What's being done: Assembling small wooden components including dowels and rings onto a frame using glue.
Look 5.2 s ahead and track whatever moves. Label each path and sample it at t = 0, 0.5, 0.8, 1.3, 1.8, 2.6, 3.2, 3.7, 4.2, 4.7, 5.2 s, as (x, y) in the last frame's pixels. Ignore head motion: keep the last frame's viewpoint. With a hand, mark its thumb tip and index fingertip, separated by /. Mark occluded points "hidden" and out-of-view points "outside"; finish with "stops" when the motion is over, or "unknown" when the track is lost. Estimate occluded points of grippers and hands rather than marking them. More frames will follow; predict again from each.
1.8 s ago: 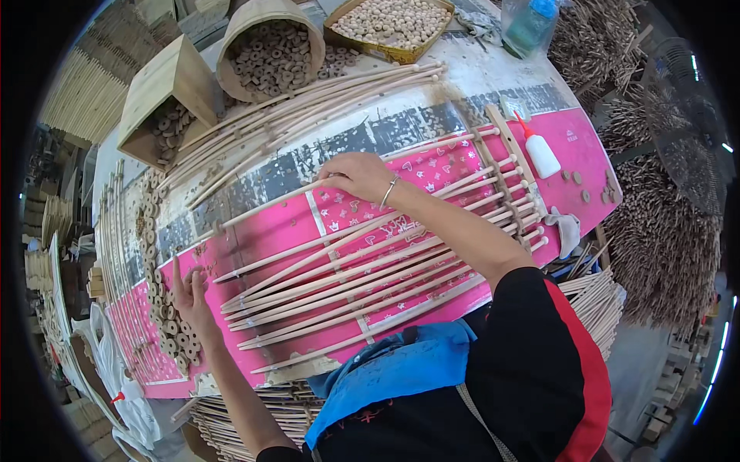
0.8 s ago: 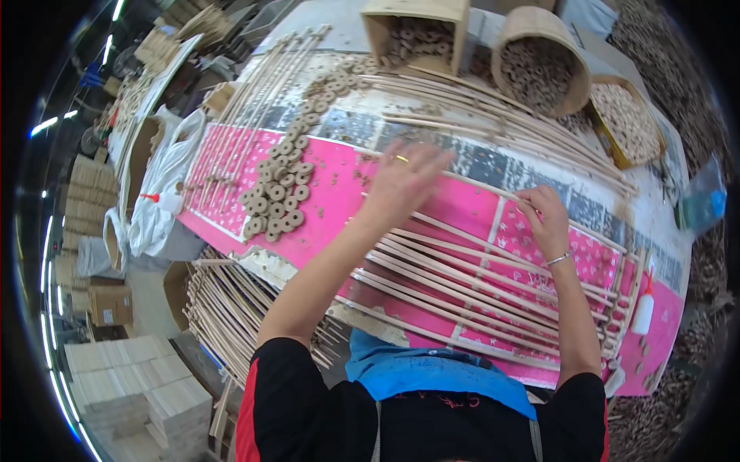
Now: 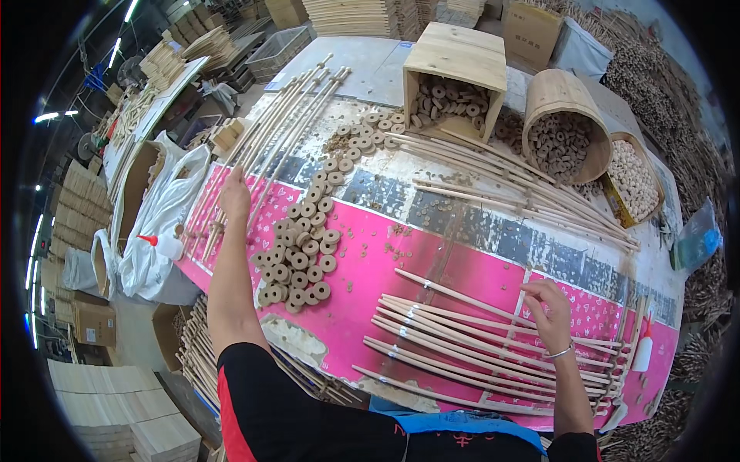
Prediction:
long wooden dowel: (261, 141) (265, 148) (264, 157) hidden hidden hidden hidden hidden hidden hidden hidden
long wooden dowel: (503, 326) (503, 326) (503, 326) (503, 326) (498, 319) (511, 294) (514, 291) (528, 285) (531, 284) (526, 282) (511, 272)
brown wooden ring: hidden hidden (329, 162) (343, 155) (355, 238) (375, 249) (404, 251) (402, 236) (432, 241) (441, 249) (391, 256)
left hand: (240, 174)/(240, 168) (245, 180)/(244, 168) (327, 165)/(326, 149) (348, 163)/(348, 158) (354, 240)/(360, 235) (363, 247)/(377, 245) (404, 248)/(377, 223) (410, 242)/(372, 210) (417, 243)/(415, 212) (430, 254)/(437, 236) (448, 269)/(475, 240)
right hand: (529, 298)/(525, 288) (536, 293)/(532, 284) (543, 304)/(540, 295) (548, 320)/(549, 311) (549, 335)/(556, 326) (565, 324)/(567, 319) (563, 313)/(566, 307) (553, 297)/(556, 295) (559, 297)/(559, 295) (558, 297)/(563, 294) (547, 277)/(551, 270)

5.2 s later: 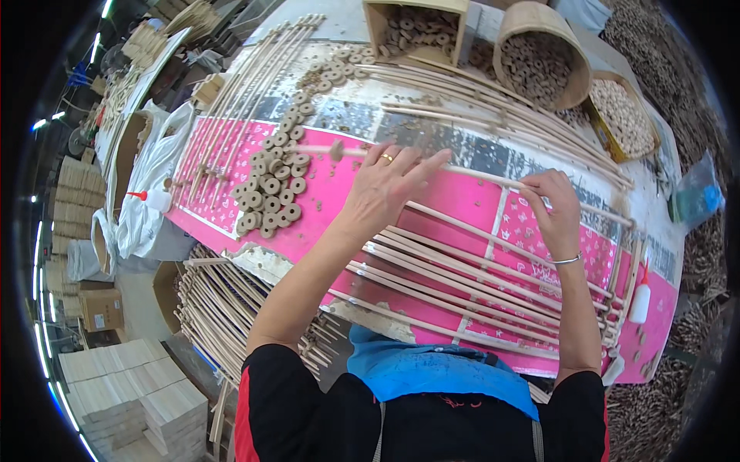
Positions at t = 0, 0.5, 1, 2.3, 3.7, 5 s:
long wooden dowel: (474, 173) (265, 86) (256, 107) (251, 131) hidden hidden
long wooden dowel: (497, 240) (497, 240) (497, 240) (484, 220) (518, 212) (500, 196)
brown wooden ring: (336, 150) (219, 182) (218, 180) (231, 180) hidden hidden
brown wooden ring: hidden hidden hidden (347, 166) (392, 163) (411, 164)
left hand: (415, 182)/(439, 149) (241, 120)/(241, 109) (246, 127)/(247, 117) (341, 165)/(349, 157) (380, 158)/(386, 153) (399, 176)/(411, 147)
right hand: (524, 192)/(529, 185) (500, 204)/(499, 190) (527, 223)/(526, 214) (533, 251)/(534, 244) (531, 222)/(535, 221) (539, 217)/(543, 214)

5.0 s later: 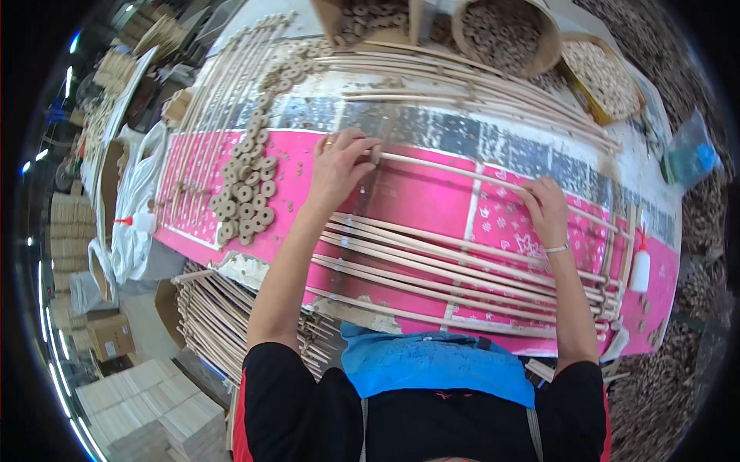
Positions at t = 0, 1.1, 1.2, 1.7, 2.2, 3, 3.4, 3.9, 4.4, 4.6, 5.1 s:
long wooden dowel: (474, 176) (234, 95) (233, 100) (221, 141) hidden hidden hidden hidden hidden hidden hidden
long wooden dowel: (462, 244) (462, 244) (462, 244) (462, 244) (462, 244) (461, 215) (459, 209) (466, 197) (485, 190) (473, 185) (473, 189)
brown wooden ring: (376, 154) (200, 176) (202, 176) (200, 191) hidden hidden hidden hidden hidden hidden hidden
brown wooden ring: hidden hidden hidden (272, 120) (265, 124) (318, 175) (334, 178) (329, 170) (343, 157) (361, 157) (370, 166)
left hand: (368, 167)/(375, 136) (219, 125)/(220, 118) (221, 126)/(222, 118) (270, 130)/(267, 113) (269, 131)/(266, 119) (309, 174)/(321, 165) (324, 173)/(330, 163) (322, 165)/(331, 161) (317, 161)/(308, 149) (342, 163)/(333, 133) (369, 177)/(374, 153)
right hand: (521, 193)/(525, 189) (493, 206)/(488, 191) (495, 208)/(490, 194) (511, 233)/(508, 222) (522, 248)/(522, 238) (516, 243)/(519, 236) (516, 233)/(519, 228) (505, 213)/(509, 202) (507, 199)/(509, 198) (516, 202)/(517, 200) (514, 203)/(521, 200)

